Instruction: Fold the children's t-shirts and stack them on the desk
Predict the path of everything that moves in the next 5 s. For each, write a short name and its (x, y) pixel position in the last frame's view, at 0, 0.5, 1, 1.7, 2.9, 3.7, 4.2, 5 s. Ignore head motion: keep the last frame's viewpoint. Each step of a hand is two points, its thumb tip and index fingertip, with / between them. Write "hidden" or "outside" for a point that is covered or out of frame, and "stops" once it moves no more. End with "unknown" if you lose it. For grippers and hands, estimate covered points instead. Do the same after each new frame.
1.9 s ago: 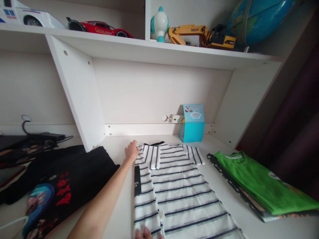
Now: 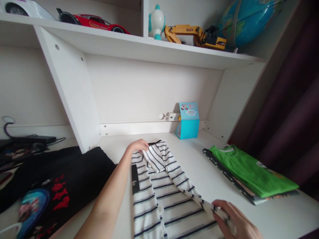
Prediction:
white striped t-shirt: (168, 193) (163, 186) (159, 179) (164, 180) (166, 182) (165, 181) (164, 183) (166, 185)
left hand: (148, 150)/(150, 148) (145, 149)/(147, 149) (142, 149)/(144, 148) (145, 150)/(146, 149) (145, 148)/(144, 148) (154, 154)/(151, 146) unknown

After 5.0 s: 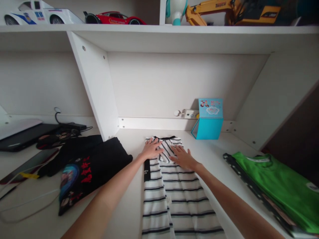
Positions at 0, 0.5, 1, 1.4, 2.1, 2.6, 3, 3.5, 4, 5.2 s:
white striped t-shirt: (174, 183) (172, 190) (178, 229) (172, 186) (171, 181) (168, 186) hidden (184, 190) (181, 209) outside
left hand: (164, 150)/(163, 142) outside/(172, 234) (151, 196)/(147, 199) (153, 159)/(150, 158) (148, 157)/(148, 153) (148, 154)/(150, 151) (151, 142)/(151, 139) (184, 215)/(188, 202) (151, 175)/(155, 168) (284, 182)/(274, 158)

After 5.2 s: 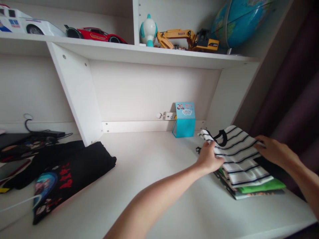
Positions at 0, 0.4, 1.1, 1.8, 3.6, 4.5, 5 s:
white striped t-shirt: (238, 157) (235, 159) (227, 163) stops
black t-shirt with colorful print: (72, 176) (72, 176) (71, 172) (155, 166) (141, 174) (154, 183) (161, 182)

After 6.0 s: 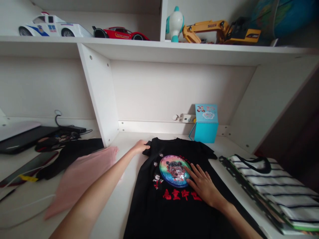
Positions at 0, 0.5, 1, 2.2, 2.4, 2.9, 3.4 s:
black t-shirt with colorful print: (180, 189) (180, 191) (179, 191) (175, 193) (175, 193) (173, 189) (175, 193)
left hand: (148, 146)/(148, 148) (137, 142)/(137, 141) (147, 136)/(146, 137) unknown

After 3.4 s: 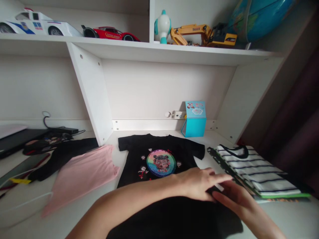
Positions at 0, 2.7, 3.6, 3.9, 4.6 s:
black t-shirt with colorful print: (167, 179) (168, 185) (168, 172) (168, 173) hidden
left hand: (217, 201)/(231, 179) (135, 193)/(144, 187) (150, 157)/(149, 147) unknown

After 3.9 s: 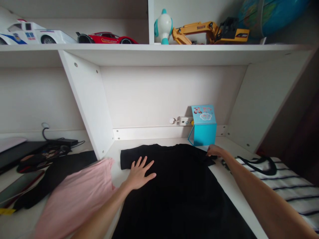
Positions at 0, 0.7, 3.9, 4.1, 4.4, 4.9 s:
black t-shirt with colorful print: (177, 191) hidden (187, 204) (180, 198) stops
right hand: (205, 149)/(206, 148) (205, 142)/(204, 138) unknown

